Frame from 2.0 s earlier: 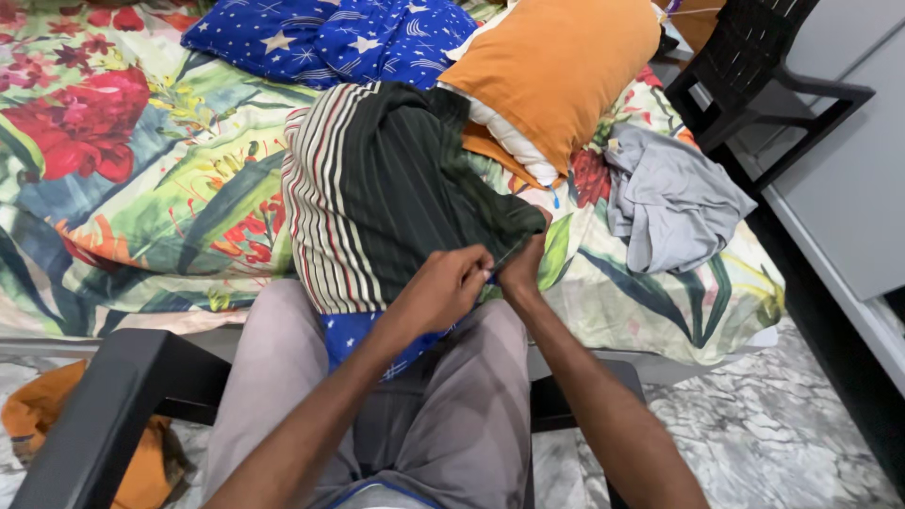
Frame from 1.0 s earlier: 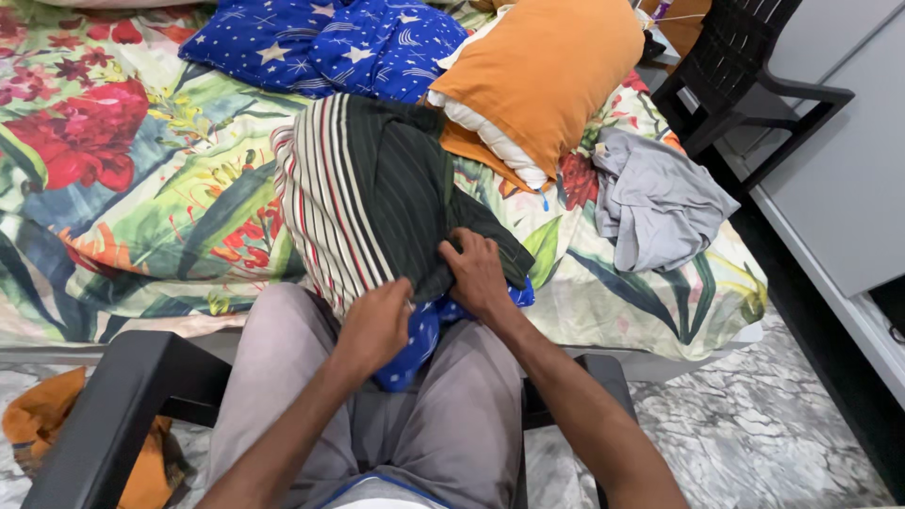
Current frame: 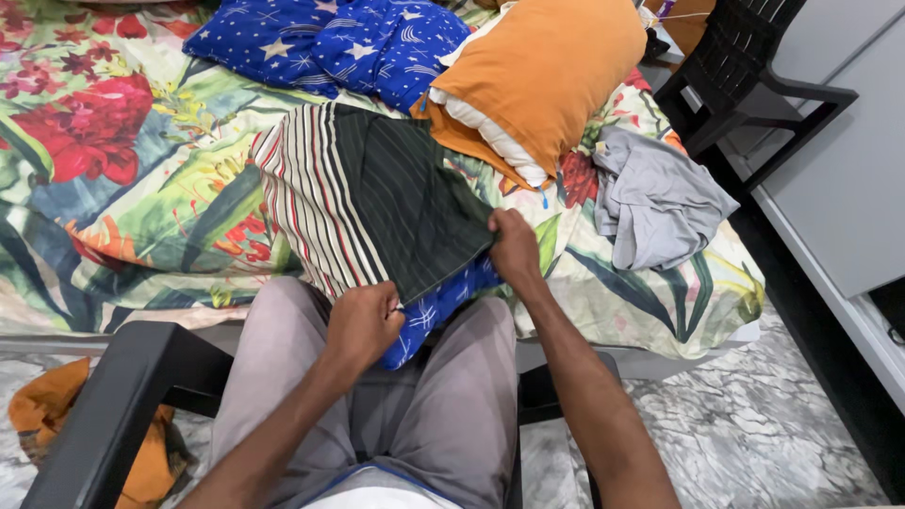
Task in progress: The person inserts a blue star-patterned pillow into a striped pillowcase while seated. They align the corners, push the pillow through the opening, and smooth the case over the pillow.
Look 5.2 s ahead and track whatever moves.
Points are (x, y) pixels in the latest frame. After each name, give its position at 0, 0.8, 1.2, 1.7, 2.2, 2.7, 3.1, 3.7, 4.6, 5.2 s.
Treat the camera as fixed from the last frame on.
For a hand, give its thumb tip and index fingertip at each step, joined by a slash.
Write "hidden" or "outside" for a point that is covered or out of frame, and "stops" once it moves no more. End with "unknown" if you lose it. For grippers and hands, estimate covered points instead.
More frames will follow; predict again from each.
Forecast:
blue star-patterned pillow: (436, 304) (439, 300) (453, 280) (444, 290) (439, 294) (430, 285) (427, 293) (431, 295) (432, 298) (417, 291)
left hand: (397, 314)/(391, 309) (419, 289)/(409, 266) (457, 279)/(434, 253) (437, 298)/(413, 271) (377, 329)/(351, 309) (360, 326)/(354, 330) (336, 313)/(334, 311) (351, 327)/(342, 316) (347, 325)/(344, 322) (304, 304)/(298, 302)
right hand: (501, 239)/(496, 229) (477, 289)/(493, 217) (473, 234)/(503, 211) (496, 228)/(512, 216) (520, 217)/(519, 214) (517, 216)/(518, 212) (517, 229)/(518, 226) (514, 232)/(513, 225) (513, 230)/(515, 223) (510, 228)/(524, 225)

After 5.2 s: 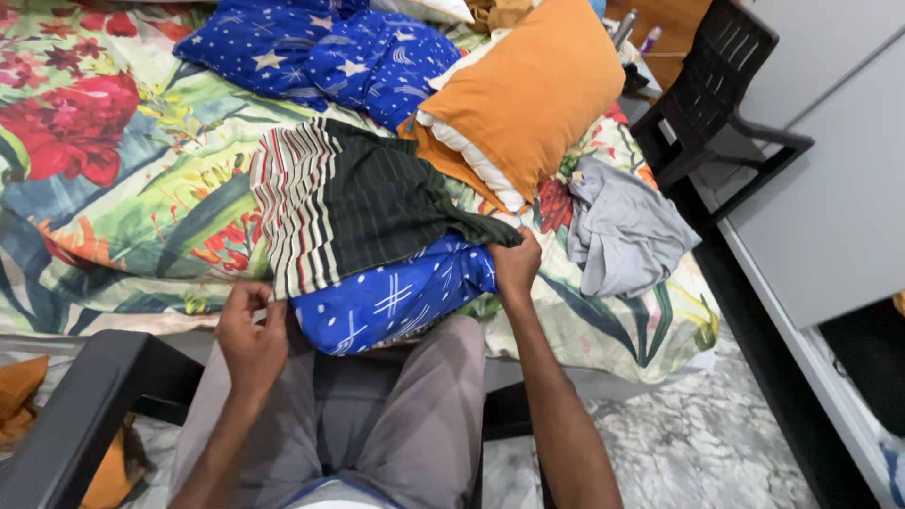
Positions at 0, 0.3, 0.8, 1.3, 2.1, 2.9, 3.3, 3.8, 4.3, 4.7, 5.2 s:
green, red and white striped pillowcase: (356, 201) (356, 207) (356, 220) (365, 229) (361, 239) (359, 198) (330, 267) (370, 306) (376, 298) (331, 209) (330, 227)
blue star-patterned pillow: (393, 294) (392, 324) (390, 350) (417, 320) (417, 341) (402, 280) (392, 151) (435, 200) (420, 183) (434, 140) (418, 175)
left hand: (277, 298)/(270, 297) (307, 293)/(307, 300) (325, 294)/(329, 296) (352, 351)/(341, 357) (333, 378)/(334, 369) (320, 223)/(316, 242) outside (312, 163)/(309, 145) (318, 231)/(298, 228) (246, 47)/(249, 67) (273, 38)/(268, 52)
right hand: (491, 239)/(504, 237) (471, 265)/(493, 227) (373, 376)/(345, 285) (417, 254)/(413, 225) (465, 324)/(456, 248) (474, 220)/(483, 212) (508, 130)/(509, 108) (550, 122)/(573, 109) (556, 96)/(556, 97) (560, 114)/(577, 105) (484, 205)/(508, 183)

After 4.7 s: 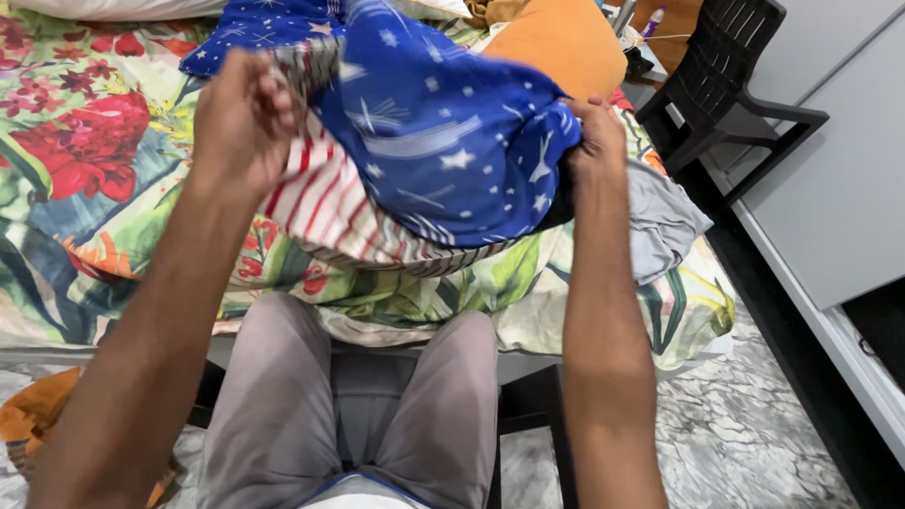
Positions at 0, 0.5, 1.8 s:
green, red and white striped pillowcase: (346, 212) (347, 229) (340, 232)
blue star-patterned pillow: (441, 139) (428, 174) (417, 163)
left hand: (258, 62)/(262, 81) (282, 52)/(278, 66) (248, 56)/(244, 71)
right hand: (565, 104)/(581, 93) (494, 199)/(517, 175) (527, 225)/(533, 213)

